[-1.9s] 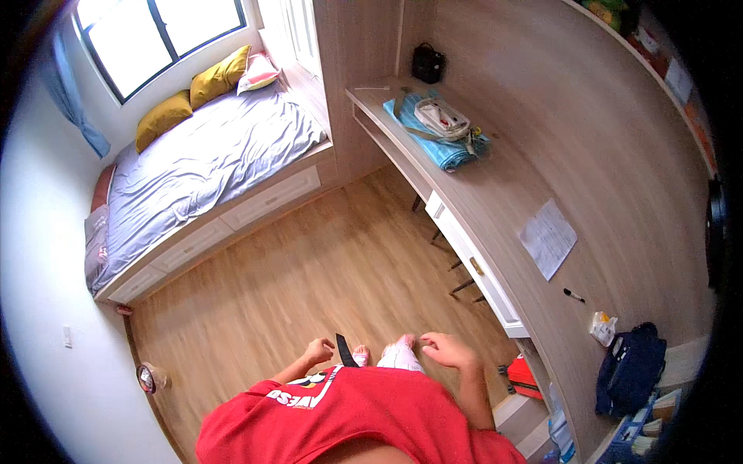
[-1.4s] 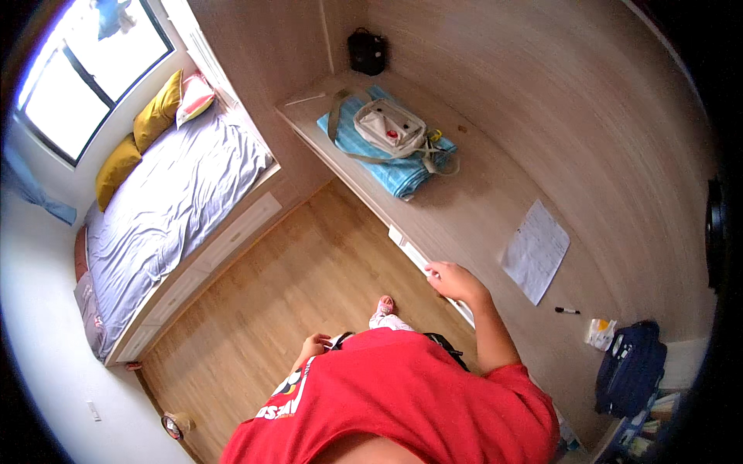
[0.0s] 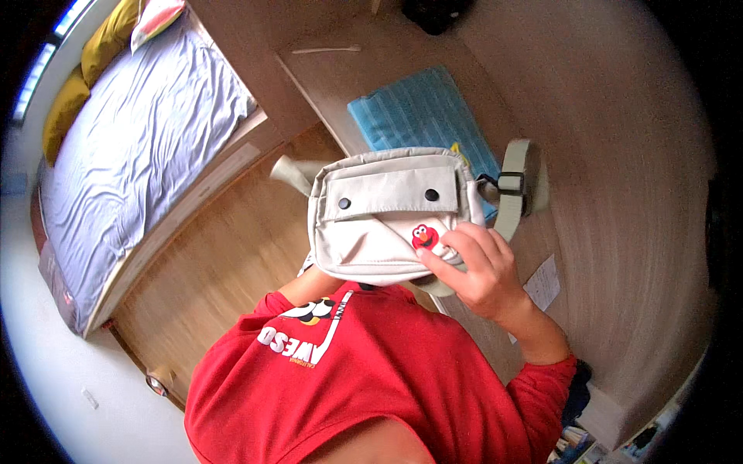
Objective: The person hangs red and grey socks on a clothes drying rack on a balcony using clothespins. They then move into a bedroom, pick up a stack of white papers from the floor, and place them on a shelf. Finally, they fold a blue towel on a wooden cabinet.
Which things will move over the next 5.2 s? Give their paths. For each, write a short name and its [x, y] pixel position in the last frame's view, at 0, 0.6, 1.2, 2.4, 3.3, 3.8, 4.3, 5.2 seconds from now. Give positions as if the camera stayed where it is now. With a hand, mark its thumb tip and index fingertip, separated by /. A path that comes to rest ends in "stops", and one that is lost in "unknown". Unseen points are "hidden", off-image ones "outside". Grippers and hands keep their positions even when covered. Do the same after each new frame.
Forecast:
beige shoulder bag: [392, 215] [414, 187] [438, 196] [502, 94] [482, 89] stops
blue striped towel: [418, 122] [418, 122] [418, 122] [418, 122] [431, 154] [436, 196] stops
left hand: [365, 217]/[367, 191] [395, 213]/[422, 214] [423, 202]/[434, 196] [304, 213]/[306, 212] [370, 111]/[365, 116] [370, 161]/[365, 149] [390, 159]/[380, 144] [405, 153]/[406, 146]
right hand: [445, 268]/[431, 251] [472, 235]/[465, 217] [458, 254]/[455, 229] [532, 103]/[537, 87] [471, 215]/[464, 215] [487, 235]/[499, 236] [452, 237]/[457, 233] [433, 264]/[428, 265]

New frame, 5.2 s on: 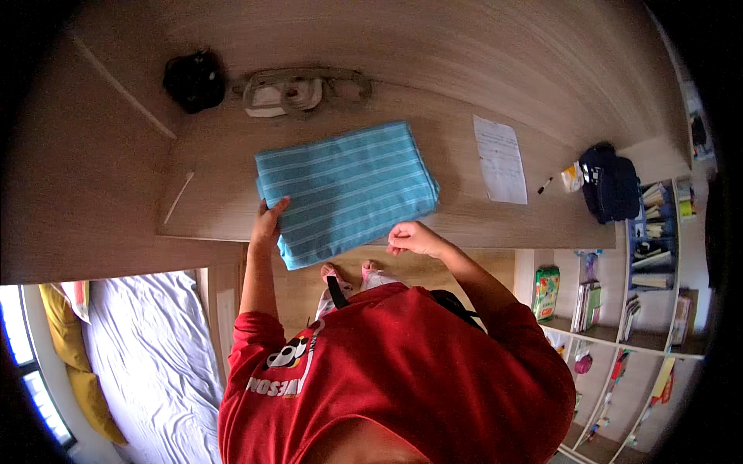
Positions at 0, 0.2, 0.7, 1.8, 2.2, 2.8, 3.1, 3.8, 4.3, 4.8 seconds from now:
blue striped towel: [346, 191] [359, 194] [412, 256] [410, 227] [408, 200] [338, 172] [339, 177] [352, 174] [352, 174] [343, 179]
left hand: [285, 200]/[284, 192] [294, 205]/[293, 195] [335, 316]/[333, 317] [363, 186]/[354, 163] [297, 175]/[284, 171] [248, 202]/[241, 192] [281, 191]/[277, 177] [361, 145]/[349, 123] [371, 168]/[362, 149] [317, 180]/[316, 166]
right hand: [391, 237]/[390, 240] [410, 255]/[411, 252] [459, 237]/[444, 239] [461, 295]/[449, 282] [483, 246]/[474, 234] [424, 184]/[440, 176] [431, 211]/[441, 210] [446, 223]/[444, 221] [442, 206]/[438, 196] [468, 186]/[466, 171]

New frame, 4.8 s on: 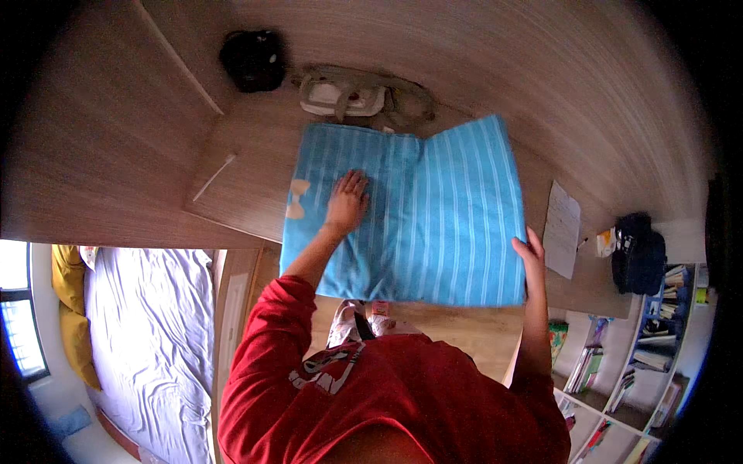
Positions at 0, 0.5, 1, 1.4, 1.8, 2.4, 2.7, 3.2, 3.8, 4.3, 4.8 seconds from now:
blue striped towel: [404, 218] [404, 213] [420, 242] [500, 284] [435, 309] [399, 193] [415, 186] [412, 185] [400, 185] [397, 214] [399, 213]
left hand: [364, 195]/[366, 181] [413, 157]/[407, 133] [386, 175]/[376, 161] [333, 343]/[321, 299] [291, 230]/[300, 231] [388, 259]/[404, 226] [388, 228]/[409, 201] [398, 239]/[418, 209] [322, 204]/[306, 196] [382, 187]/[367, 163] [346, 317]/[337, 315]
right hand: [516, 241]/[517, 224] [406, 285]/[393, 284] [459, 307]/[458, 299] [563, 339]/[576, 315] [551, 260]/[540, 257] [458, 226]/[467, 223] [485, 178]/[480, 177] [473, 191]/[462, 187] [464, 210]/[463, 209] [445, 205]/[452, 183] [404, 263]/[392, 239]

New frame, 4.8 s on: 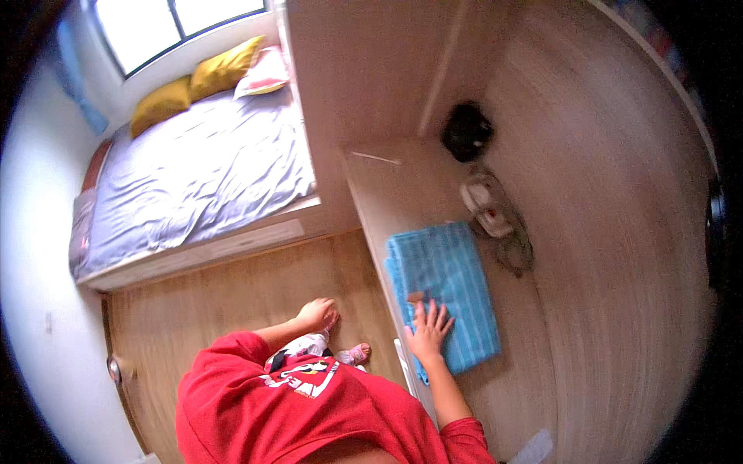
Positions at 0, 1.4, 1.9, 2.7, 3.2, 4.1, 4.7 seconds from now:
mustard yellow pillow: [225, 68] [225, 68] [225, 68] [225, 68] [225, 68] [200, 87] [195, 109]
left hand: [335, 316]/[331, 309] [201, 294]/[204, 299] [184, 226]/[185, 230] [177, 162]/[164, 171] [194, 154]/[173, 165] [195, 164]/[178, 176] [174, 158]/[158, 169]
right hand: [409, 328]/[422, 306] [246, 269]/[253, 269] [239, 228]/[247, 229] [241, 142]/[245, 146] [252, 80]/[264, 75] [193, 109]/[194, 112] [195, 117]/[196, 119]

